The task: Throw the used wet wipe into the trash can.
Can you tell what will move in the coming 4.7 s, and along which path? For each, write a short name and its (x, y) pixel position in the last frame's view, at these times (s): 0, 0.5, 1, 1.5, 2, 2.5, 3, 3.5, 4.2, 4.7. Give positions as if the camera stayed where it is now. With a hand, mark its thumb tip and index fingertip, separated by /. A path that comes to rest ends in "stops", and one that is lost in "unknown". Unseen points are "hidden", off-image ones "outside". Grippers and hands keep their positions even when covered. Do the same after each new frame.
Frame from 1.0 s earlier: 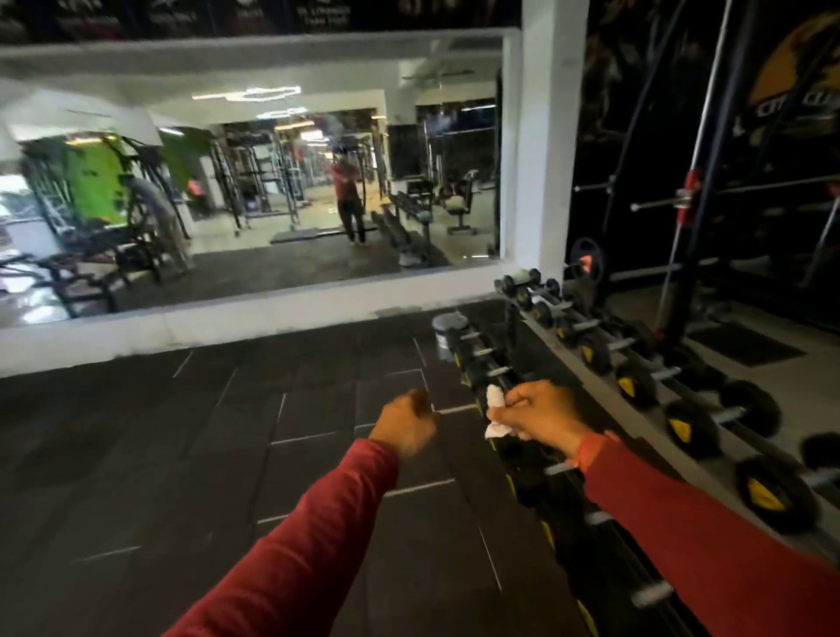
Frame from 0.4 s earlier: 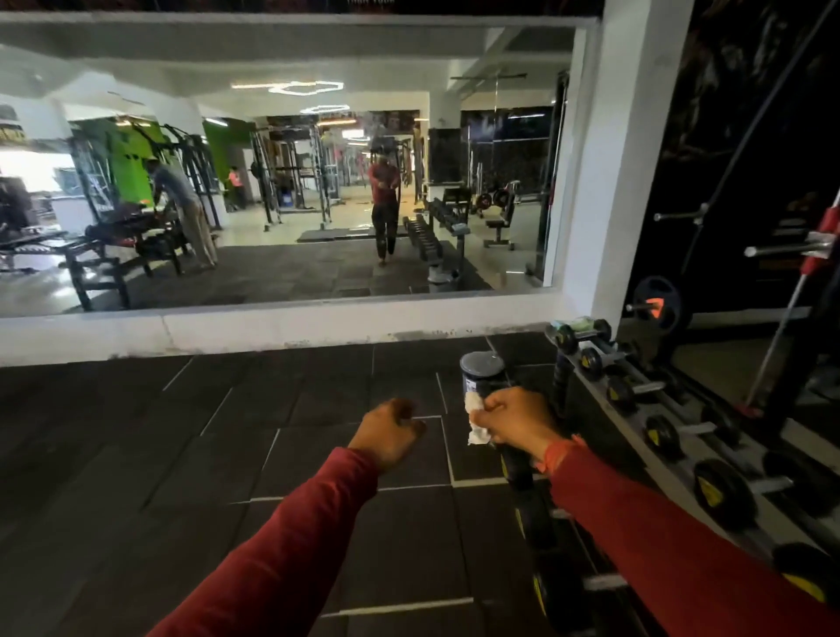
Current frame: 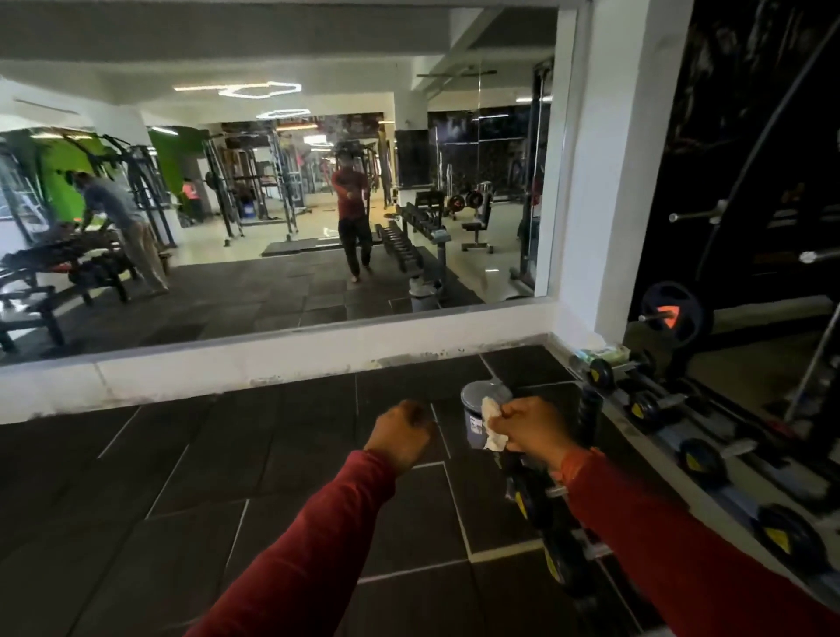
crumpled white wet wipe: (493, 424) (476, 332) (475, 314) (482, 314) (489, 320) (491, 320) (488, 330) (488, 365) (487, 369) hidden
left hand: (434, 424)/(429, 414) (442, 328)/(441, 326) (452, 309)/(453, 308) (463, 311)/(464, 312) (471, 314)/(473, 316) (475, 312)/(478, 316) (476, 322)/(477, 326) (476, 356)/(475, 360) (473, 367)/(476, 368) (471, 365)/(471, 369)
right hand: (487, 426)/(489, 428) (473, 326)/(474, 330) (474, 312)/(475, 317) (482, 310)/(482, 317) (490, 317)/(489, 323) (490, 319)/(492, 322) (489, 328)/(488, 332) (490, 362)/(489, 368) (488, 368)/(487, 371) (486, 375)/(487, 378)

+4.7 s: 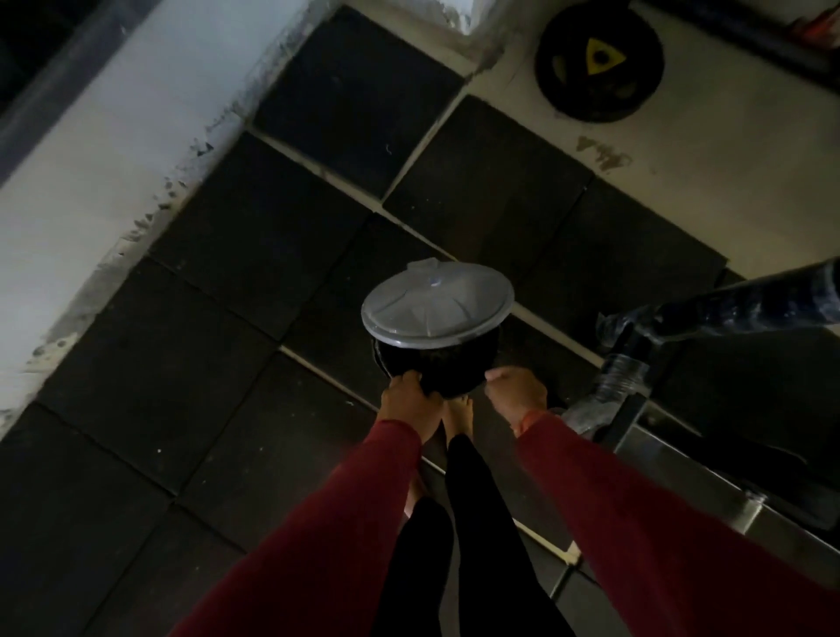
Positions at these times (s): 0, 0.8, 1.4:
left hand: (434, 395)/(423, 382) outside outside
right hand: (490, 387)/(483, 377) outside outside

